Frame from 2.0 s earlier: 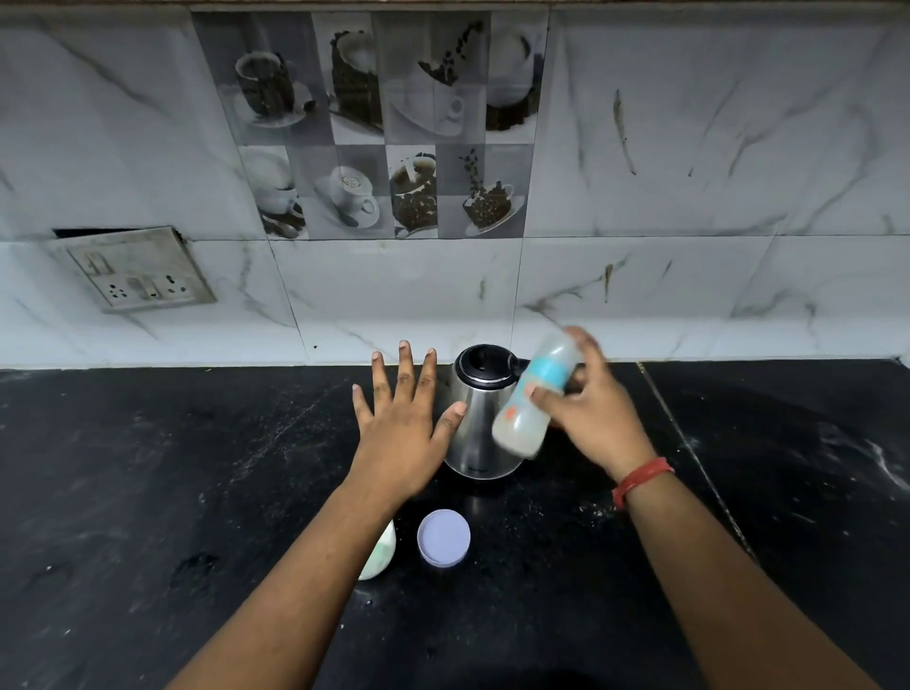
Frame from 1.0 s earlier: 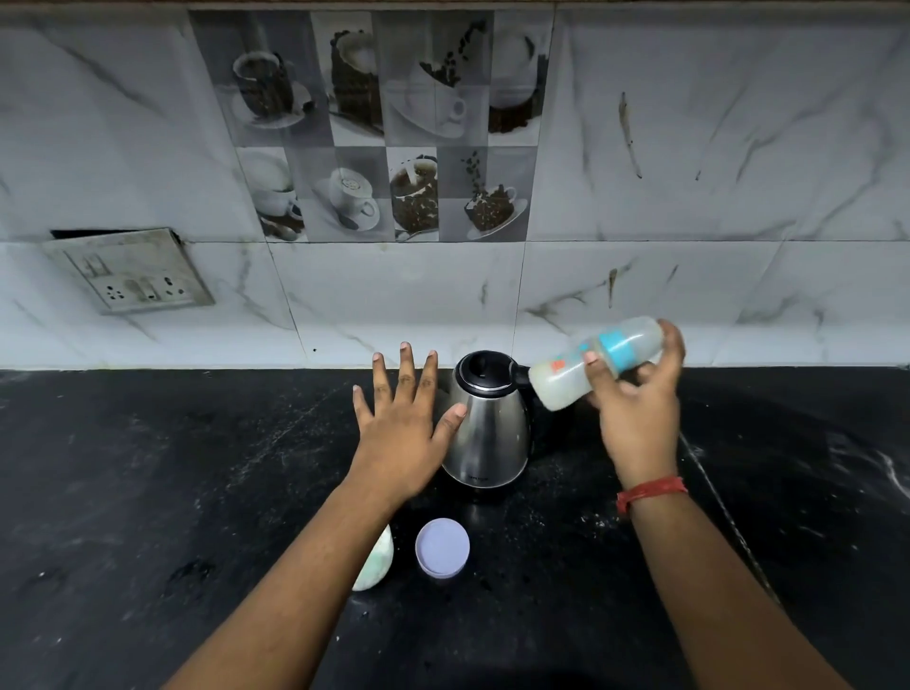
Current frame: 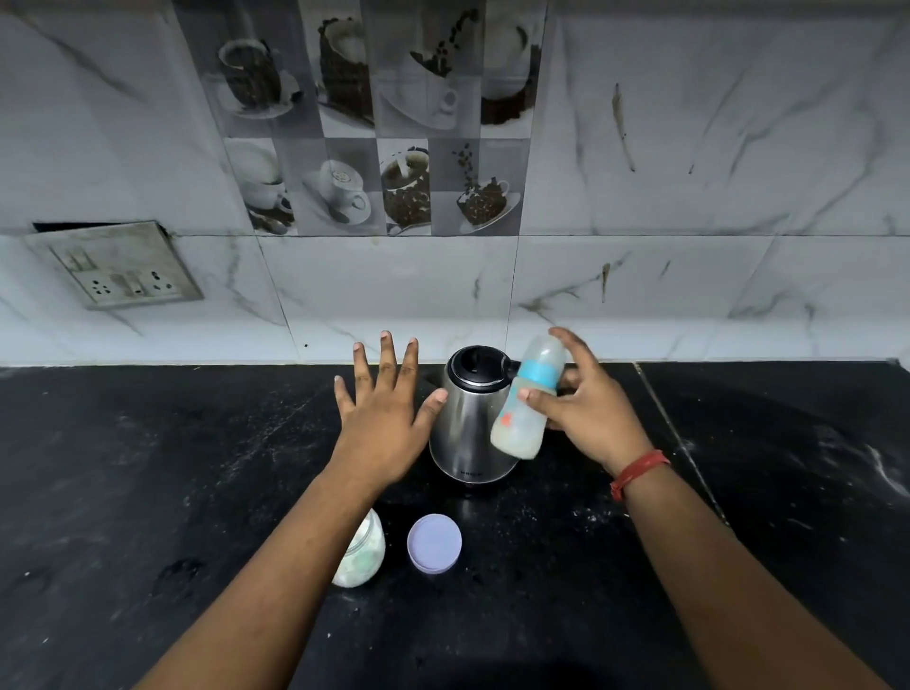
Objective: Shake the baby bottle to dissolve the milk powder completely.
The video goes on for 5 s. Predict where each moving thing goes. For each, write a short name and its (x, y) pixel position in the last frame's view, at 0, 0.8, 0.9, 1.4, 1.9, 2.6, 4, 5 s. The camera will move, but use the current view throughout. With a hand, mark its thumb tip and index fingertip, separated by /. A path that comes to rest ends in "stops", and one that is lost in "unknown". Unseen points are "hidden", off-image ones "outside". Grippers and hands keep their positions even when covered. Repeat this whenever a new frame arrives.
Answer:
baby bottle with blue collar: (529, 397) (524, 396) (558, 366) (541, 372) (521, 404) (564, 357) (541, 383) (559, 360)
left hand: (440, 390)/(411, 338) (436, 387)/(407, 335) (436, 385)/(407, 333) (434, 382)/(405, 330) (435, 386)/(406, 332) (450, 384)/(421, 327) (453, 380)/(425, 325) (456, 378)/(427, 324)
right hand: (524, 387)/(557, 325) (523, 381)/(560, 325) (553, 359)/(604, 320) (537, 362)/(577, 312) (519, 388)/(545, 331) (554, 353)/(602, 308) (544, 365)/(577, 312) (560, 349)/(598, 300)

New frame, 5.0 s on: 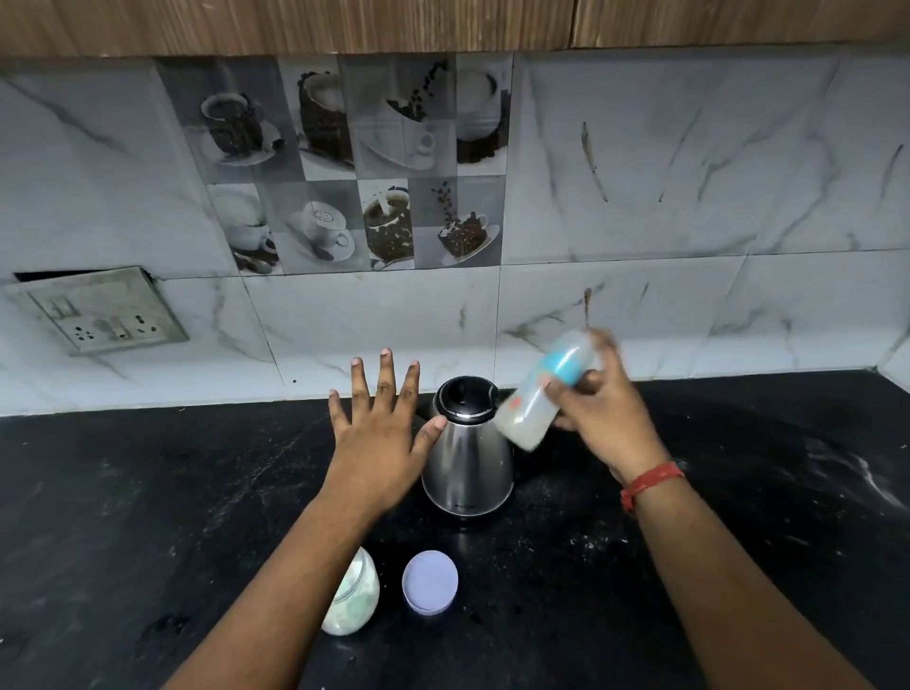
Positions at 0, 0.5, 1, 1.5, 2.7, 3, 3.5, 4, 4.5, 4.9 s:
baby bottle with blue collar: (545, 390) (553, 376) (562, 368) (564, 366) (522, 416) (539, 395) (524, 416) (518, 422) (519, 415) (557, 372)
right hand: (544, 379)/(579, 329) (549, 372)/(587, 329) (552, 365)/(596, 322) (554, 364)/(596, 323) (520, 403)/(544, 349) (537, 386)/(571, 339) (523, 403)/(545, 349) (518, 400)/(539, 348) (523, 393)/(549, 342) (551, 367)/(593, 326)

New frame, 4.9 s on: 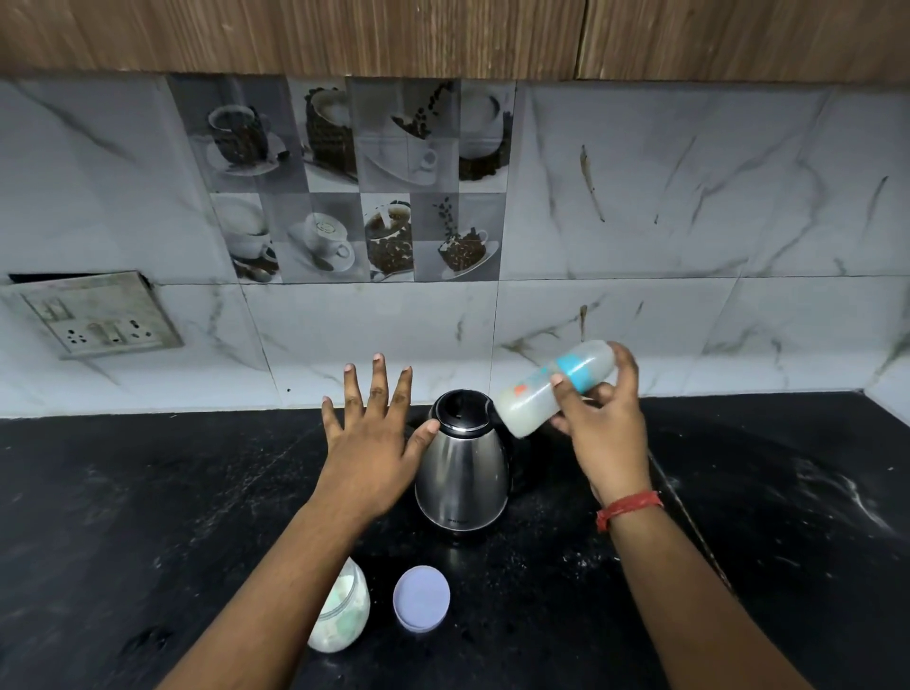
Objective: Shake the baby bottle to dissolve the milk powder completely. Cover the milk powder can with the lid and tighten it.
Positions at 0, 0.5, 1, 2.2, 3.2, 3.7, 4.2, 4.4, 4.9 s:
baby bottle with blue collar: (555, 388) (536, 405) (534, 413) (527, 557) (516, 589) stops
lavender round lid: (421, 598) (421, 598) (421, 598) (421, 598) (421, 598) (411, 584) (405, 587) (405, 576) (422, 585)
left hand: (434, 420)/(406, 365) (436, 419)/(409, 361) (440, 426)/(414, 369) (460, 556)/(438, 489) (356, 583)/(313, 502) (344, 645)/(292, 548) (351, 628)/(315, 557) (353, 630)/(324, 566) (369, 630)/(325, 563)
right hand: (549, 383)/(591, 344) (534, 394)/(572, 349) (541, 402)/(566, 356) (516, 573)/(535, 513) (415, 600)/(427, 535) (394, 619)/(408, 553) (380, 617)/(410, 548) (376, 603)/(409, 545) (384, 606)/(428, 550)

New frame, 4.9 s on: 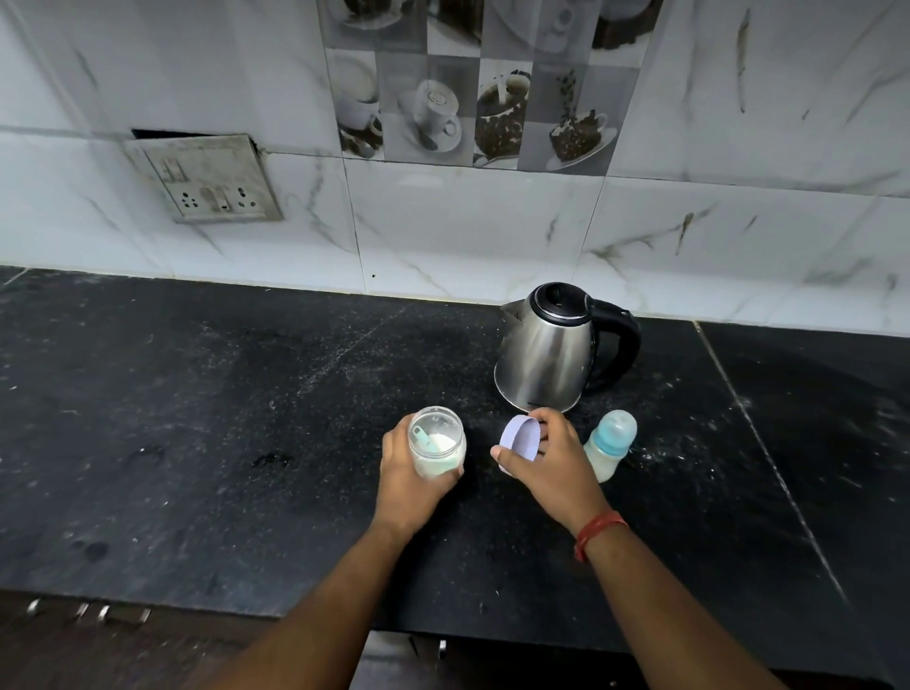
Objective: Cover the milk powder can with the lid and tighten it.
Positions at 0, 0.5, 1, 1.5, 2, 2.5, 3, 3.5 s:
clear milk powder jar: (437, 442) (489, 438) (507, 431) (503, 437) (490, 421) (503, 412) (506, 419) (519, 418)
lavender round lid: (519, 441) (547, 400) (519, 399) (519, 407) (500, 389) (514, 385) (521, 393) (524, 383)
left hand: (464, 473)/(426, 418) (510, 470)/(482, 404) (534, 462)/(497, 387) (522, 465)/(501, 387) (508, 448)/(477, 374) (520, 444)/(498, 367) (519, 450)/(503, 368) (544, 440)/(521, 369)
right hand: (488, 451)/(523, 416) (527, 411)/(547, 382) (502, 431)/(521, 386) (507, 439)/(495, 369) (510, 412)/(510, 363) (503, 394)/(539, 388) (524, 426)/(492, 355) (511, 396)/(513, 358)

